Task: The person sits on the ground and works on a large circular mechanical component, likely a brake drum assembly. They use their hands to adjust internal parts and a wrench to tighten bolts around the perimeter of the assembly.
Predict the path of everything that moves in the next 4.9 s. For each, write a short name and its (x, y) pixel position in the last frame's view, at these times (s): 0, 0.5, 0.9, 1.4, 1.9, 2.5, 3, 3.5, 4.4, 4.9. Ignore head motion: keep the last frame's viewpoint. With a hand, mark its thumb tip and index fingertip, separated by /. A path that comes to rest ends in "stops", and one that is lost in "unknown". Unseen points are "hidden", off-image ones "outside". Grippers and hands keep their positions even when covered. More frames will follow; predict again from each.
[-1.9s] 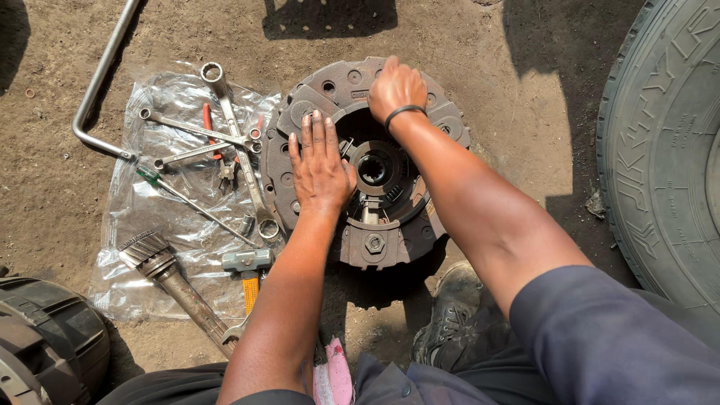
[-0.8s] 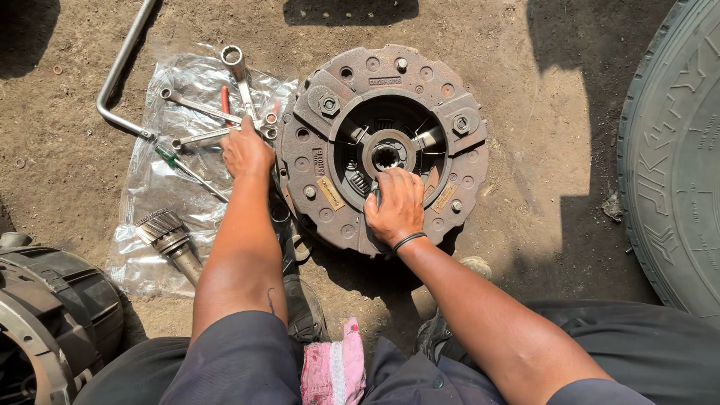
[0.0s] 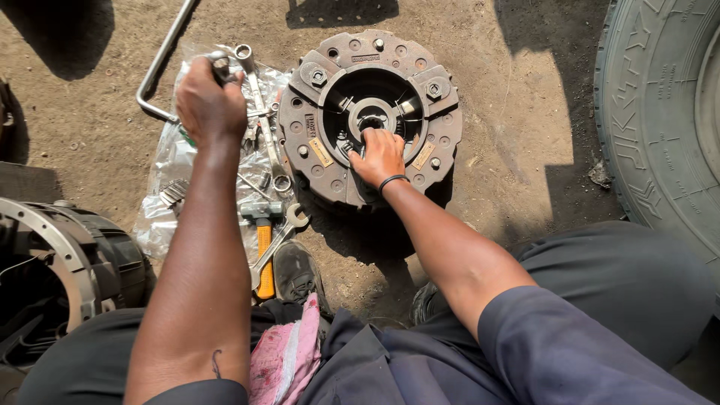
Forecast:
long silver double-ended ring spanner: (222, 70) (345, 178) (353, 168) (380, 117) (374, 164) (342, 111) (351, 145) (366, 157) (333, 201) (353, 155)
left hand: (230, 82)/(225, 82) (314, 114)/(321, 126) (313, 124)/(316, 128) (391, 92)/(373, 96) (296, 135)/(270, 133) (305, 147)/(281, 143) (306, 143)/(282, 144) (306, 144)/(289, 150) (311, 145)/(298, 157) (311, 148)/(297, 158)
right hand: (351, 152)/(363, 139) (351, 173)/(349, 179) (368, 166)/(364, 167) (399, 90)/(383, 130) (378, 166)/(381, 172) (327, 118)/(352, 120) (345, 144)/(357, 145) (374, 159)/(396, 154) (335, 210)/(344, 218) (353, 147)/(372, 159)

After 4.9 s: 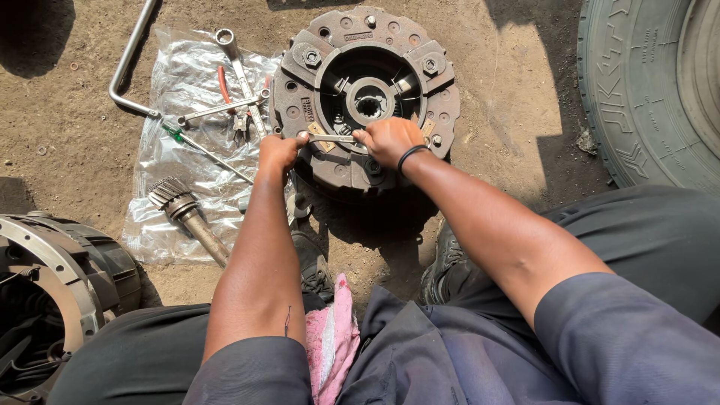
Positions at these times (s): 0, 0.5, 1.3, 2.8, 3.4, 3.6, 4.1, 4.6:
long silver double-ended ring spanner: (358, 138) (355, 121) (362, 155) (492, 159) (444, 171) (439, 171) (497, 130) (489, 126)
left hand: (307, 138)/(292, 149) (305, 134)/(291, 149) (299, 129)/(272, 129) (421, 157)/(433, 127) (422, 174)/(435, 131) (422, 166)/(435, 130) (421, 158)/(432, 132) (423, 157)/(431, 129)
right hand: (354, 132)/(374, 144) (356, 115)/(385, 118) (385, 188)/(401, 177) (456, 143)/(476, 164) (440, 158)/(442, 177) (438, 156)/(432, 177) (450, 129)/(474, 139) (451, 127)/(470, 135)

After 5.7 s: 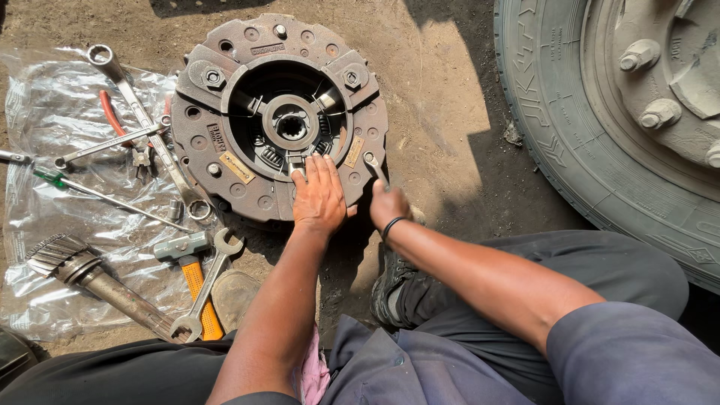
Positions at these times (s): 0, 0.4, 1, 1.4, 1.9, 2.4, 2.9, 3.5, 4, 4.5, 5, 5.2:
long silver double-ended ring spanner: (388, 194) (371, 206) (374, 84) (352, 27) (356, 44) (355, 72) (319, 130) (358, 62) (362, 81) (313, 128) (360, 67) (359, 69)
left hand: (353, 204)/(324, 157) (355, 202)/(320, 155) (303, 106)/(270, 60) (306, 104)/(288, 49) (308, 104)/(294, 46) (301, 90)/(295, 50) stops
right hand: (378, 180)/(386, 197) (367, 182)/(359, 206) (342, 66)/(357, 80) (315, 31)/(337, 41) (318, 41)/(341, 50) (348, 68)/(368, 81) (315, 142)/(316, 150) (365, 61)/(383, 69) (368, 82)/(384, 101) (312, 136)/(310, 156) (369, 63)/(384, 73) (359, 75)/(381, 74)

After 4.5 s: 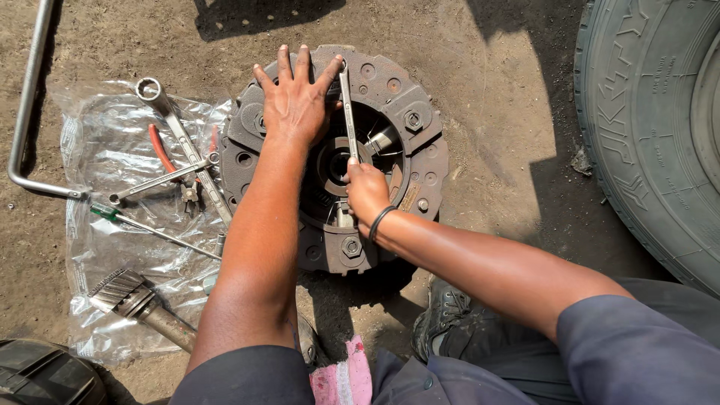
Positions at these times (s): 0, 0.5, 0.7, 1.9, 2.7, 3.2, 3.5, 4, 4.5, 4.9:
long silver double-ended ring spanner: (353, 149) (412, 75) (411, 78) (397, 136) stops
left hand: (340, 102)/(337, 54) (338, 104)/(335, 59) (339, 102)/(334, 58) (343, 160)/(335, 152) (348, 161)/(336, 151) (349, 159)/(331, 141) (348, 158)/(333, 141) (348, 160)/(333, 144) stops
right hand: (351, 159)/(348, 181) (424, 73)/(439, 81) (412, 88)/(436, 83) (411, 151)/(414, 148) stops

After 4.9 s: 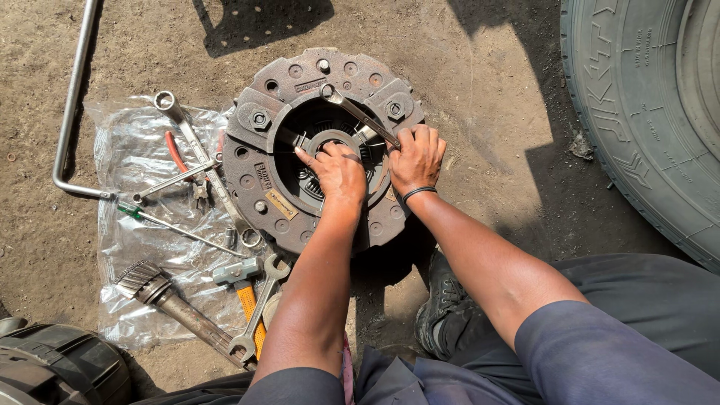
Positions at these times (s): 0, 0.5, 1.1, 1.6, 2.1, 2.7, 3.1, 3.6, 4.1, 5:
long silver double-ended ring spanner: (382, 132) (383, 133) (382, 133) (383, 133) (382, 133) (384, 134) (382, 133) (383, 133) (392, 128) (401, 178)
left hand: (346, 161)/(335, 151) (346, 161)/(331, 146) (346, 160)/(334, 150) (345, 161)/(333, 153) (346, 163)/(335, 154) (346, 162)/(334, 151) (347, 163)/(336, 153) (341, 164)/(330, 146) (358, 198)/(337, 173) (356, 230)/(334, 220)
right hand: (393, 143)/(400, 140) (392, 143)/(399, 142) (394, 145)/(398, 142) (391, 143)/(398, 141) (392, 144)/(399, 142) (391, 144)/(399, 142) (393, 144)/(400, 141) (392, 141)/(401, 140) (395, 145)/(404, 146) (411, 196)/(418, 181)

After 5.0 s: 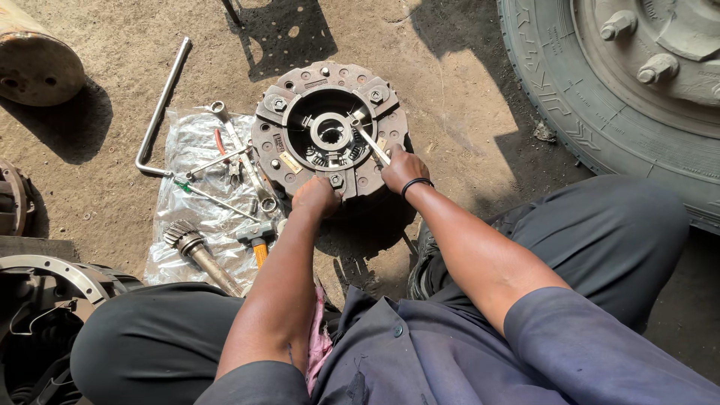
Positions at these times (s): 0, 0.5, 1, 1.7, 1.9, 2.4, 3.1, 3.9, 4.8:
long silver double-ended ring spanner: (379, 153) (368, 148) (363, 162) (340, 127) (330, 113) (313, 96) (345, 120) (355, 164) (332, 114)
left hand: (343, 193)/(327, 190) (348, 192)/(328, 166) (352, 182)/(319, 161) (357, 186)/(319, 156) (358, 191)/(319, 157) (359, 187)/(321, 158) (360, 187)/(320, 157) (358, 186)/(320, 156) (359, 194)/(322, 158)
right hand: (388, 166)/(394, 156) (381, 149)/(379, 147) (371, 167)/(367, 161) (349, 131)/(348, 124) (325, 110)/(325, 104) (294, 65)/(308, 65) (344, 110)/(347, 111) (361, 171)/(363, 164) (336, 118)/(334, 114)

